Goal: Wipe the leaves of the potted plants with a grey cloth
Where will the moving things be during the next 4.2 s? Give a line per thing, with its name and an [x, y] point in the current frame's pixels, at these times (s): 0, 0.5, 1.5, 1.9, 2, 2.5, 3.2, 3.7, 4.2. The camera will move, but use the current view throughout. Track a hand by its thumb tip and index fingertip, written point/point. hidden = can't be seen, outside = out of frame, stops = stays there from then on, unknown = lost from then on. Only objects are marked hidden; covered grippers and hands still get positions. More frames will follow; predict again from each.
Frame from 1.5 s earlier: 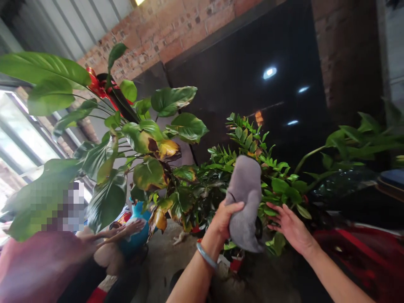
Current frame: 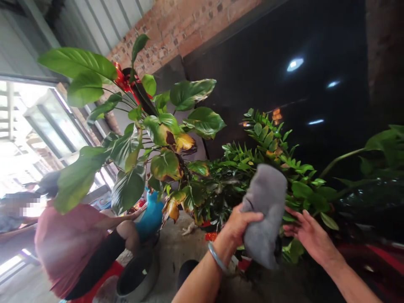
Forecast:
grey cloth: [265, 214] [247, 212] [236, 210] [208, 193] [219, 212] [195, 216] [199, 245] [208, 235] [221, 221]
left hand: [264, 223]/[261, 210] [249, 215]/[246, 208] [235, 213]/[234, 206] [211, 204]/[210, 196] [219, 216]/[218, 209] [198, 218]/[196, 214] [199, 233]/[197, 232] [208, 231]/[207, 227] [220, 225]/[218, 218]
right hand: [300, 209]/[287, 212] [301, 209]/[287, 210] [293, 214]/[285, 210] [294, 212]/[290, 211] [291, 211]/[288, 211] [291, 212]/[285, 211] [291, 213]/[287, 213] [283, 217]/[278, 211] [282, 225]/[284, 218]

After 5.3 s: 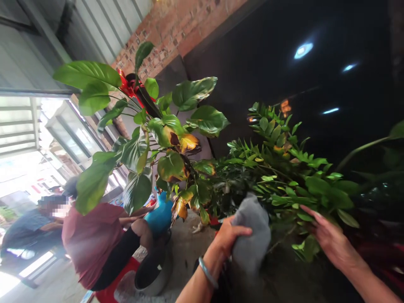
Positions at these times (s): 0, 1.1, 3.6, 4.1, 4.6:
grey cloth: [252, 233] [280, 247] [238, 206] [243, 210] [257, 247]
left hand: [252, 232]/[252, 220] [276, 249]/[273, 234] [234, 210]/[233, 199] [239, 214]/[239, 202] [250, 252]/[254, 235]

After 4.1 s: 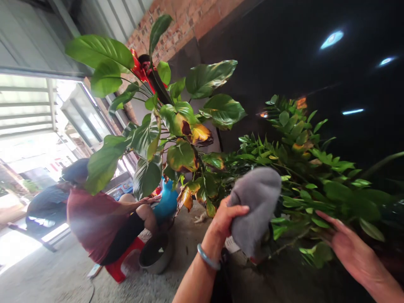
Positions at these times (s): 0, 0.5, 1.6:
grey cloth: [255, 208] [269, 248] [261, 245]
left hand: [252, 212]/[251, 199] [262, 252]/[265, 234] [254, 255]/[258, 237]
right hand: [331, 218]/[319, 214] [334, 219]/[319, 215] [320, 221]/[311, 215]

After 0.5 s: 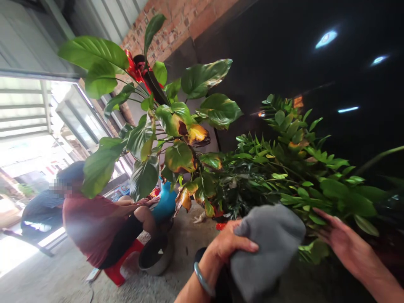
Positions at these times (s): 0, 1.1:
right hand: [330, 216]/[315, 213] [316, 218]/[308, 212]

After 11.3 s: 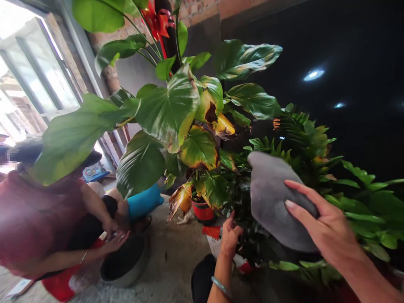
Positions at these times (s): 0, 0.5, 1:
grey cloth: [279, 202] [293, 224] [278, 229]
right hand: [283, 203]/[279, 188] [293, 219]/[288, 204] [280, 219]/[277, 201]

